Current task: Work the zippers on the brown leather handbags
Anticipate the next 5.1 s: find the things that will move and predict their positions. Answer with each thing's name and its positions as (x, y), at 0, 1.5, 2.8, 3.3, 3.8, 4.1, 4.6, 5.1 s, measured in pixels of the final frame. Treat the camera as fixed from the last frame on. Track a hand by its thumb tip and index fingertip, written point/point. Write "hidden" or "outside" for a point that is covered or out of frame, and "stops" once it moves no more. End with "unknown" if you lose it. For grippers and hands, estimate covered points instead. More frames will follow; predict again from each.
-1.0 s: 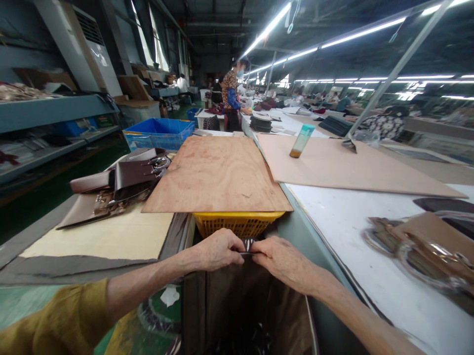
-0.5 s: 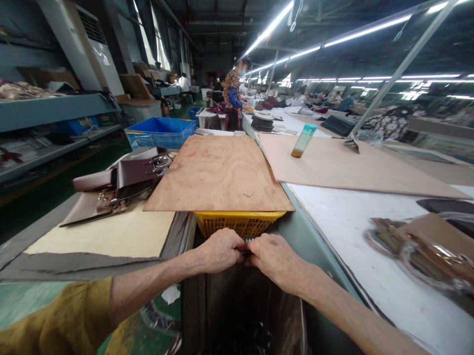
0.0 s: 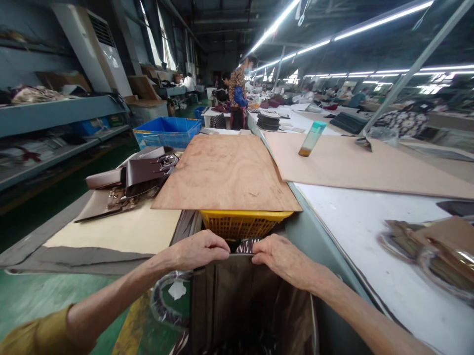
brown leather handbag: (250, 306) (251, 308) (252, 310) (252, 316) (252, 318) (255, 316) (258, 313) (257, 311)
left hand: (228, 254)/(230, 265) (222, 268)/(228, 267) (221, 268)/(222, 275) (218, 271)/(223, 279) (219, 273)/(222, 282) (219, 278)/(222, 287) (218, 274)/(221, 288) (214, 280)/(222, 280)
right hand: (257, 260)/(265, 268) (248, 266)/(256, 277) (232, 265)/(237, 275) (231, 268)/(242, 282) (228, 270)/(235, 280) (244, 272)/(251, 282) (268, 264)/(269, 275) (267, 260)/(268, 274)

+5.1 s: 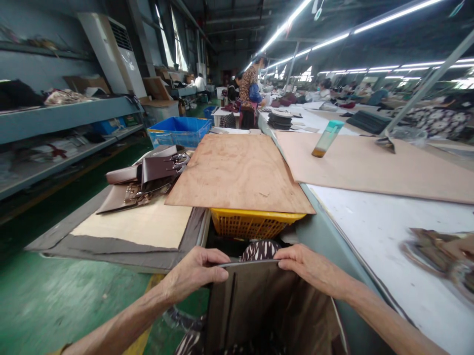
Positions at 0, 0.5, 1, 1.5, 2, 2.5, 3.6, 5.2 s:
brown leather handbag: (270, 312) (269, 312) (260, 315) (261, 319) (265, 316) (271, 313) (297, 275) (259, 283)
left hand: (228, 277)/(235, 277) (227, 268)/(226, 280) (225, 278)/(225, 277) (224, 274)/(225, 288) (231, 274)/(232, 288) (231, 275)/(228, 290) (214, 237)/(220, 233) (219, 253)/(234, 252)
right hand: (280, 262)/(280, 275) (277, 267)/(266, 270) (229, 270)/(227, 276) (231, 269)/(230, 280) (244, 269)/(248, 283) (281, 262)/(279, 269) (327, 225)/(309, 207) (331, 290)/(334, 254)

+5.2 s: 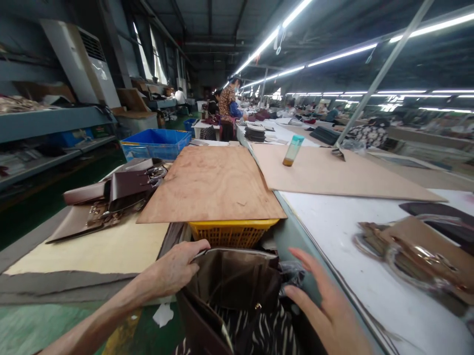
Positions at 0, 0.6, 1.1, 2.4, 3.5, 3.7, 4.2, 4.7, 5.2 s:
brown leather handbag: (231, 291) (220, 285) (243, 279) (247, 270) (249, 268) (247, 268) (249, 268) (248, 273) (248, 278)
left hand: (192, 267)/(207, 264) (186, 251)/(205, 245) (209, 252)/(224, 238) (219, 236)/(227, 239) (217, 264)/(223, 275) (213, 267)/(218, 275) (220, 265)/(234, 254) (253, 261)/(257, 264) (254, 265)/(251, 276)
right hand: (292, 285)/(295, 253) (255, 287)/(247, 276) unknown

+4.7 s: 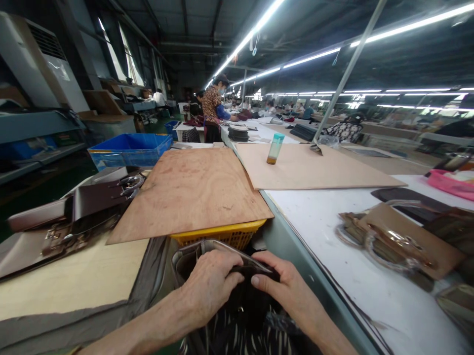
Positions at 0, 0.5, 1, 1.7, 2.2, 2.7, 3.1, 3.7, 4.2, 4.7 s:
brown leather handbag: (233, 291) (233, 298) (233, 296) (237, 309) (237, 307) (231, 308) (231, 307) (233, 309) (236, 319) (235, 326)
left hand: (239, 276)/(243, 278) (239, 281)/(237, 295) (241, 267)/(238, 282) (244, 275)/(242, 291) (228, 266)/(230, 275) (224, 262)/(226, 267) (225, 260)/(228, 266) (226, 261)/(229, 267) (230, 271)/(233, 277) (230, 275)/(232, 281)
right hand: (253, 278)/(246, 264) (258, 280)/(247, 262) (258, 272)/(246, 260) (258, 271)/(248, 270) (261, 266)/(253, 271) (261, 270)/(253, 273) (262, 273)/(254, 274) (266, 276)/(257, 277) (268, 292)/(258, 287) (267, 292)/(262, 301)

